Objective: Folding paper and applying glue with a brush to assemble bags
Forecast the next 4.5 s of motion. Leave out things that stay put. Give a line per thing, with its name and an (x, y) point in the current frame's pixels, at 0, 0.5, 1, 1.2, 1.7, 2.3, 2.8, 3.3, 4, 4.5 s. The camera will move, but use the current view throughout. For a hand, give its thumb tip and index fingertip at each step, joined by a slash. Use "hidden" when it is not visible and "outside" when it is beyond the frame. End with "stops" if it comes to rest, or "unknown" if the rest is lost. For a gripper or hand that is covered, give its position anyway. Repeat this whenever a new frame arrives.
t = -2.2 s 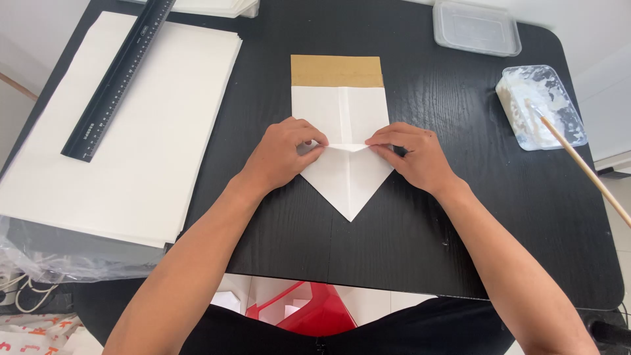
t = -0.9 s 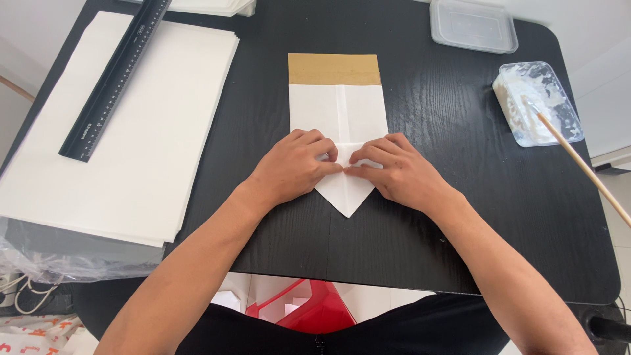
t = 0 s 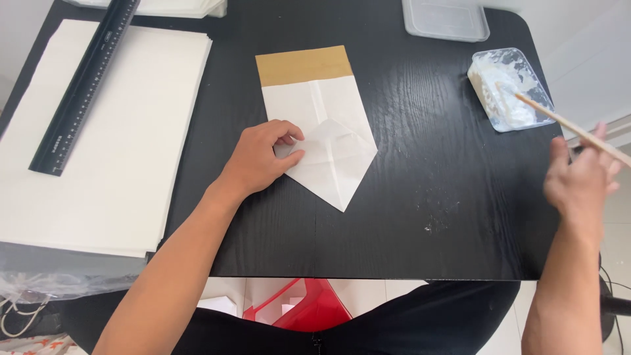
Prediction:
wooden glue brush: (577, 130) (575, 76) (577, 77) (577, 77) (491, 163) (406, 193) (401, 192) (399, 195) (395, 200) (400, 193)
right hand: (558, 138)/(602, 124) (607, 63)/(593, 70) unknown

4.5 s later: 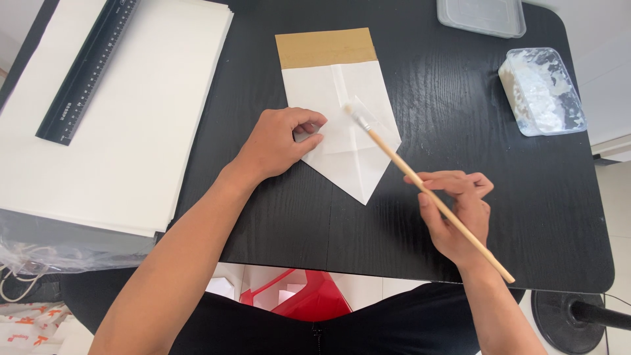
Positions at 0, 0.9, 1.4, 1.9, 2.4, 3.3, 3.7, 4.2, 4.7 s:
wooden glue brush: (428, 192) (428, 192) (417, 202) (421, 195) (420, 197) (420, 194) (418, 198) (438, 183) (449, 186)
right hand: (418, 192)/(424, 186) (418, 190)/(424, 186) (406, 198)/(412, 191) (412, 194)/(418, 189) (411, 194)/(416, 187) (410, 193)/(416, 186) (410, 194)/(415, 189) (427, 186)/(435, 181) (449, 184)/(452, 175)

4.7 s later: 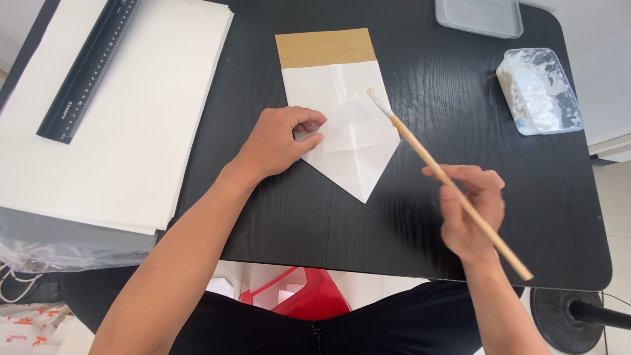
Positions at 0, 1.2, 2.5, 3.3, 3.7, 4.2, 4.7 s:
wooden glue brush: (449, 183) (497, 75) (481, 76) (487, 77) (479, 78) (494, 82) (496, 79)
left hand: (318, 137)/(324, 124) (309, 127)/(317, 118) stops
right hand: (448, 181)/(451, 172) (491, 72)/(483, 71) (461, 78)/(457, 81) (465, 81)/(461, 80) (464, 76)/(459, 76) (480, 85)/(479, 82) (475, 74)/(479, 75)

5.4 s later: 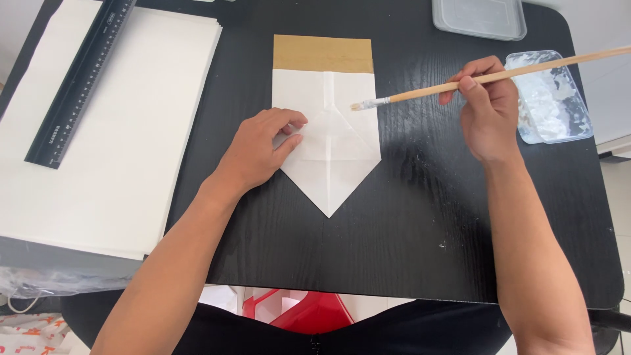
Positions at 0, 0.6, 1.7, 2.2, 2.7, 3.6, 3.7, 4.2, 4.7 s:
wooden glue brush: (493, 78) (483, 78) (475, 82) (480, 80) (478, 81) (493, 75) (491, 77) (479, 84) (482, 84)
right hand: (463, 76)/(460, 79) (446, 83)/(444, 87) (443, 82)/(439, 83) (440, 83)/(437, 86) (440, 82)/(438, 84) (446, 88)/(446, 91) (446, 86)/(444, 88) (443, 84)/(438, 83) (440, 87)/(436, 87)

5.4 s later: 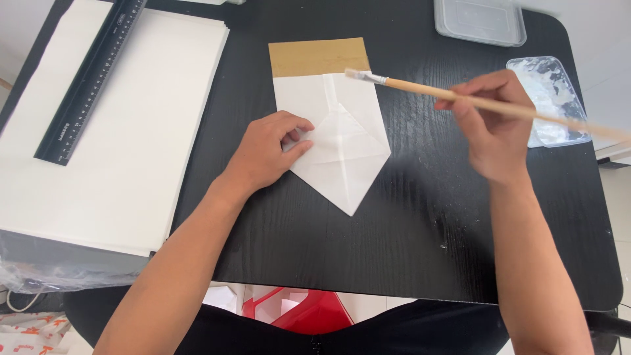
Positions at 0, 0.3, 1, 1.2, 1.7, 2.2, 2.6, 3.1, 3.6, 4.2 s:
wooden glue brush: (493, 106) (476, 166) (438, 191) (438, 193) (432, 197) (433, 194) (435, 190) (446, 184) (467, 177) (512, 144)
right hand: (455, 99)/(461, 92) (422, 140)/(435, 148) (388, 166)/(394, 169) (386, 167)/(395, 167) (382, 171)/(392, 170) (383, 166)/(392, 170) (387, 165)/(395, 166) (397, 156)/(407, 160) (413, 144)/(421, 146) (473, 126)/(481, 127)

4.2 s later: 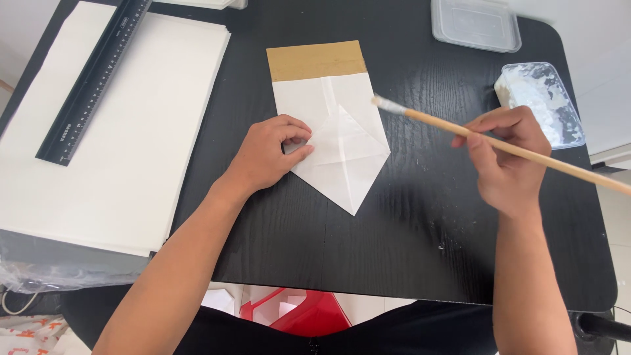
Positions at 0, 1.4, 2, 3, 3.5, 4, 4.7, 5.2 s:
wooden glue brush: (508, 147) (498, 167) (519, 156) (606, 165) (605, 167) (600, 157) stops
left hand: (310, 148)/(312, 144) (310, 148)/(312, 144) (310, 148)/(311, 144) (311, 149)/(314, 140) (312, 149)/(314, 141) (311, 149)/(313, 138) (311, 149)/(320, 135) (312, 153)/(322, 146)
right hand: (470, 130)/(477, 130) (435, 148)/(445, 153) (475, 138)/(483, 141) (582, 169)/(605, 156) outside/(625, 188) outside/(629, 137) (372, 155)/(356, 134) (368, 157)/(354, 146)

